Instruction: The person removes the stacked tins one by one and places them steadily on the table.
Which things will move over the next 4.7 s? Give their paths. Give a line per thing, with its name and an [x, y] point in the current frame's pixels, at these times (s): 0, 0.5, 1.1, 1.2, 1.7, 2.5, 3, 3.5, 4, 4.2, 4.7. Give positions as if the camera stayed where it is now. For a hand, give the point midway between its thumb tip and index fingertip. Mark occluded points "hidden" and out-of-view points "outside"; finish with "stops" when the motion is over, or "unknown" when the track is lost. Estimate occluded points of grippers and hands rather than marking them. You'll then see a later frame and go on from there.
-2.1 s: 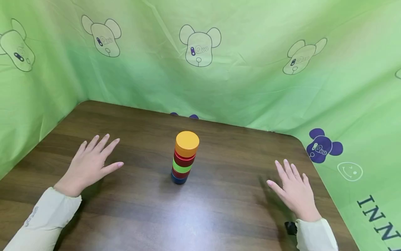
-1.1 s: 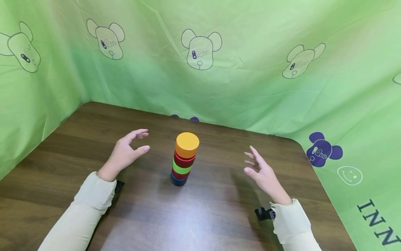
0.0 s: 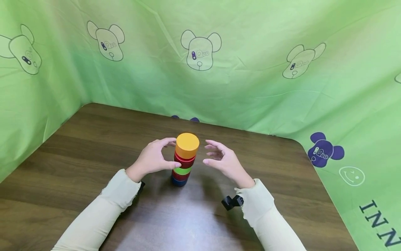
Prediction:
orange round tin: [187, 145] [187, 145] [188, 145] [187, 145] [187, 144] [190, 143] [197, 147] [211, 150] [230, 154] [232, 157] [232, 163]
left hand: [189, 152] [195, 157] stops
right hand: [215, 151] [203, 145] [198, 143] [197, 142] [196, 142] [200, 141] [207, 146] [221, 150] [240, 154] [243, 156] [242, 162]

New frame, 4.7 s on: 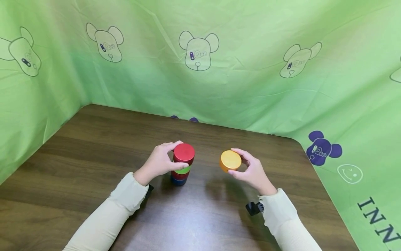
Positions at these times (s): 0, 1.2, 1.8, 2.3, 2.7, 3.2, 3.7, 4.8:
orange round tin: [231, 162] [229, 170] [227, 174] [228, 175] [228, 176] [227, 178] [226, 178] [223, 179]
right hand: [241, 161] [239, 171] [237, 175] [238, 175] [238, 176] [237, 177] [237, 178] [234, 167]

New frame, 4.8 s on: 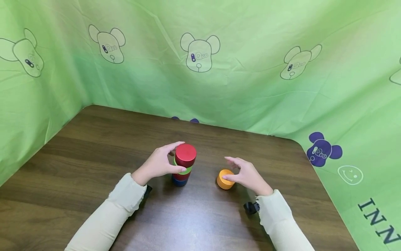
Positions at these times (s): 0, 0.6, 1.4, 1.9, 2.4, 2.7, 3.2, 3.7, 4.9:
red round tin: [185, 155] [185, 155] [185, 155] [186, 155] [191, 156] [197, 157] [212, 159] [238, 164] [250, 170]
right hand: [234, 167] [214, 158] [197, 153] [197, 154] [203, 154] [208, 156] [223, 158] [250, 162] [262, 169]

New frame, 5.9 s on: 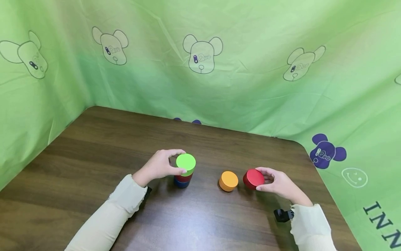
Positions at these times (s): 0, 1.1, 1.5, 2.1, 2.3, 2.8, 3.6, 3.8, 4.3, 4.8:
red round tin: [254, 179] [252, 183] [252, 185] [252, 185] [252, 185] [252, 184] [253, 188] stops
right hand: [266, 179] [264, 182] [263, 184] [263, 185] [262, 184] [263, 185] [264, 178] [264, 175] [253, 169] [232, 168]

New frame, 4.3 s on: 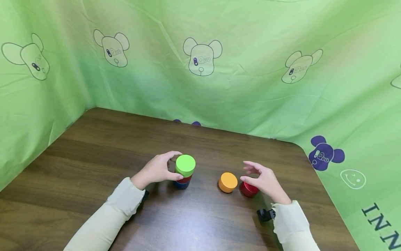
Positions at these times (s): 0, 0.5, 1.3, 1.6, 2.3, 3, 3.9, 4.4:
green round tin: [185, 166] [185, 166] [185, 166] [185, 166] [188, 167] [199, 170] [231, 176] [250, 179]
right hand: [252, 170] [231, 169] [199, 164] [195, 163] [197, 166] [209, 169] [241, 176] [260, 178]

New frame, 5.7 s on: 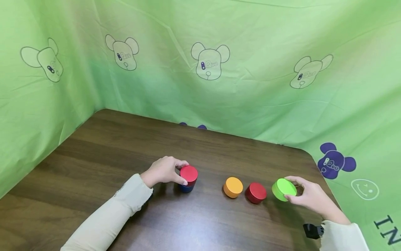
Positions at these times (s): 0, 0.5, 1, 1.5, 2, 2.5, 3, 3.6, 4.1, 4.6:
green round tin: [284, 190] [281, 192] [280, 191] [280, 192] [281, 194] [279, 194] [279, 195] stops
right hand: [295, 188] [293, 191] [291, 191] [291, 190] [292, 192] [290, 192] [290, 193] [290, 194] [290, 193] [278, 182]

